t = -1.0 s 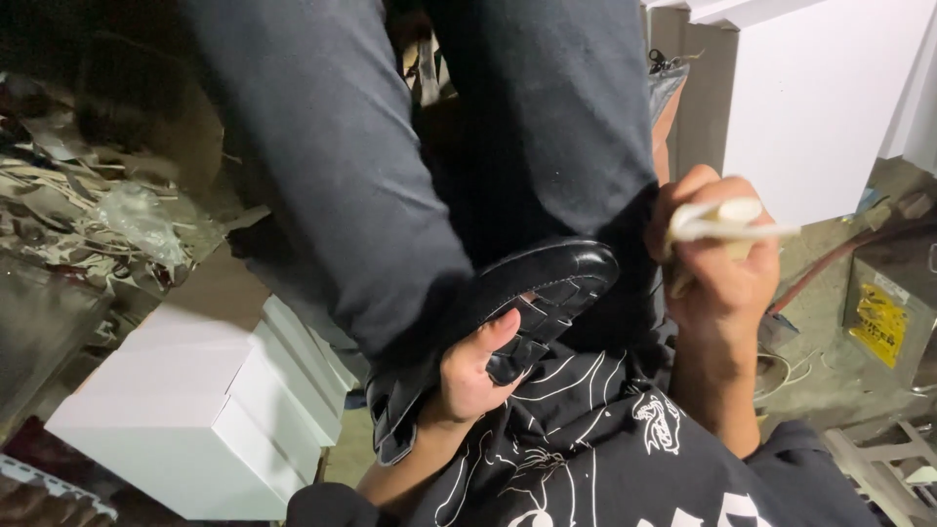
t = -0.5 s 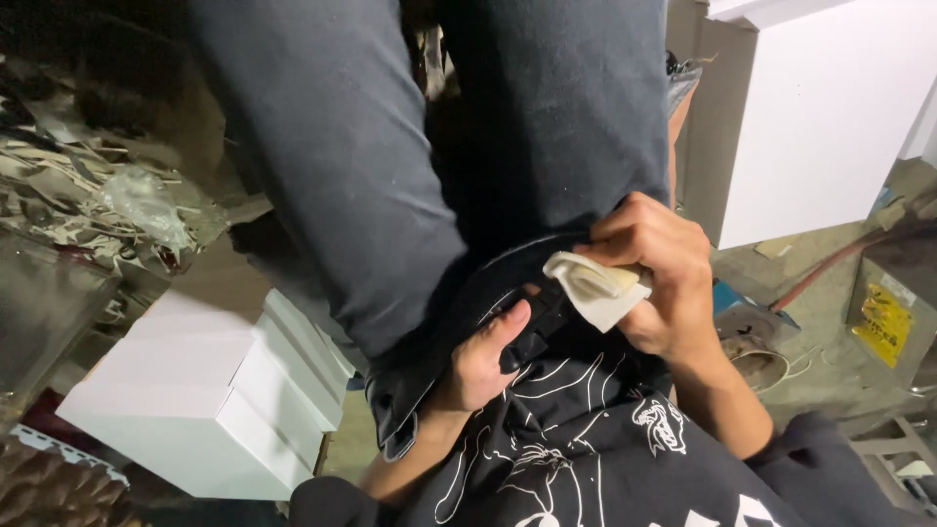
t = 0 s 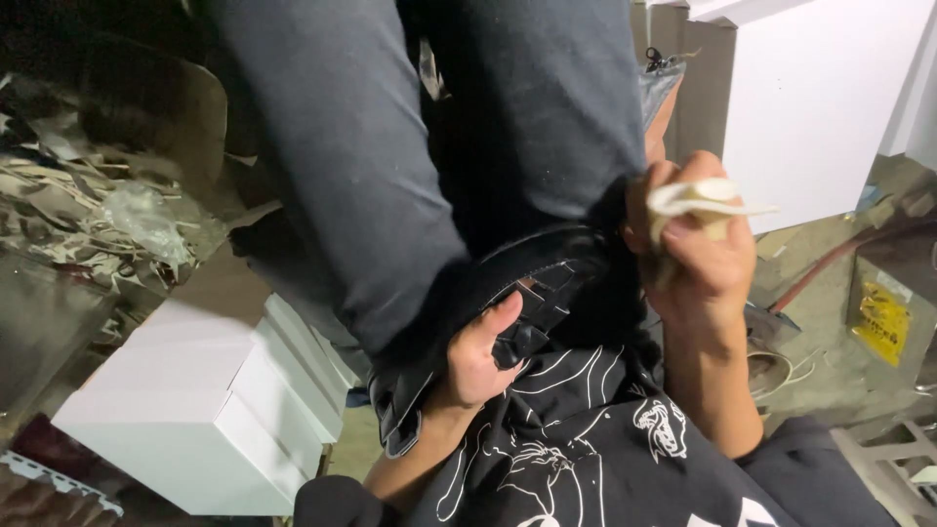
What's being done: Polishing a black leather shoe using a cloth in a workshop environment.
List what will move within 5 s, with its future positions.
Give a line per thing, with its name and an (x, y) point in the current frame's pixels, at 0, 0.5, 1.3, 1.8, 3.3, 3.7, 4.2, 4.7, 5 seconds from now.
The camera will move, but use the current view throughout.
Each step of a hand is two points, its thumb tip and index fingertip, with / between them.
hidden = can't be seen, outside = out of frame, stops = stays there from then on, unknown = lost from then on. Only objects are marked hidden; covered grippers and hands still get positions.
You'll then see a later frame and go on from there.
folded cream cloth: (698, 205) (583, 244) (635, 223) (592, 241) (641, 268) (637, 212) (659, 205) (598, 245) (677, 225)
left hand: (533, 307)/(529, 282) (530, 298)/(536, 281) (526, 301)/(532, 282) (532, 305)/(537, 294) (522, 312)/(527, 289) (516, 313)/(522, 286) (524, 316)/(528, 297) (538, 311)/(542, 298) (532, 316)/(535, 305)
right hand: (636, 234)/(663, 223) (569, 236)/(585, 238) (595, 206)/(636, 241) (563, 218)/(592, 245) (587, 256)/(629, 263) (593, 203)/(623, 227) (615, 196)/(648, 218) (564, 212)/(594, 249) (616, 220)/(653, 244)

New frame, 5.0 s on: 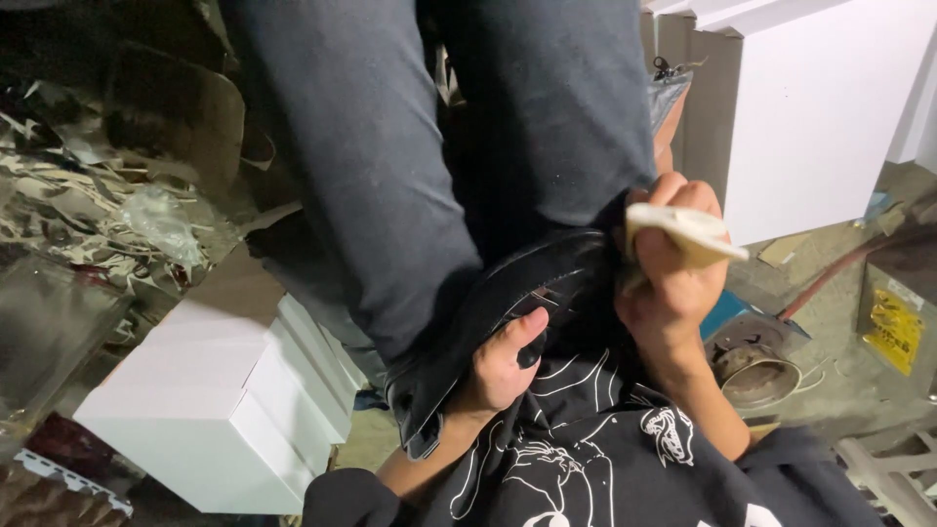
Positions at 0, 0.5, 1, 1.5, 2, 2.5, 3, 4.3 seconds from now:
black leather shoe: (483, 315) (483, 317) (484, 323) (478, 318) (480, 319) (467, 339) (453, 310) (468, 295)
folded cream cloth: (682, 234) (651, 226) (624, 261) (601, 274) (597, 277) (719, 245) (567, 214) (634, 180)
left hand: (541, 320)/(544, 310) (542, 321)/(544, 311) (554, 318)/(555, 309) (543, 304)/(551, 300) (550, 309)/(555, 298) (532, 332)/(527, 299) (504, 292)/(498, 261) (528, 322)/(521, 294)
right hand: (623, 229)/(659, 251) (618, 209)/(643, 243) (607, 224)/(630, 260) (577, 274)/(616, 246) (573, 260)/(598, 262) (691, 242)/(700, 224) (535, 199)/(559, 201) (621, 160)/(638, 186)

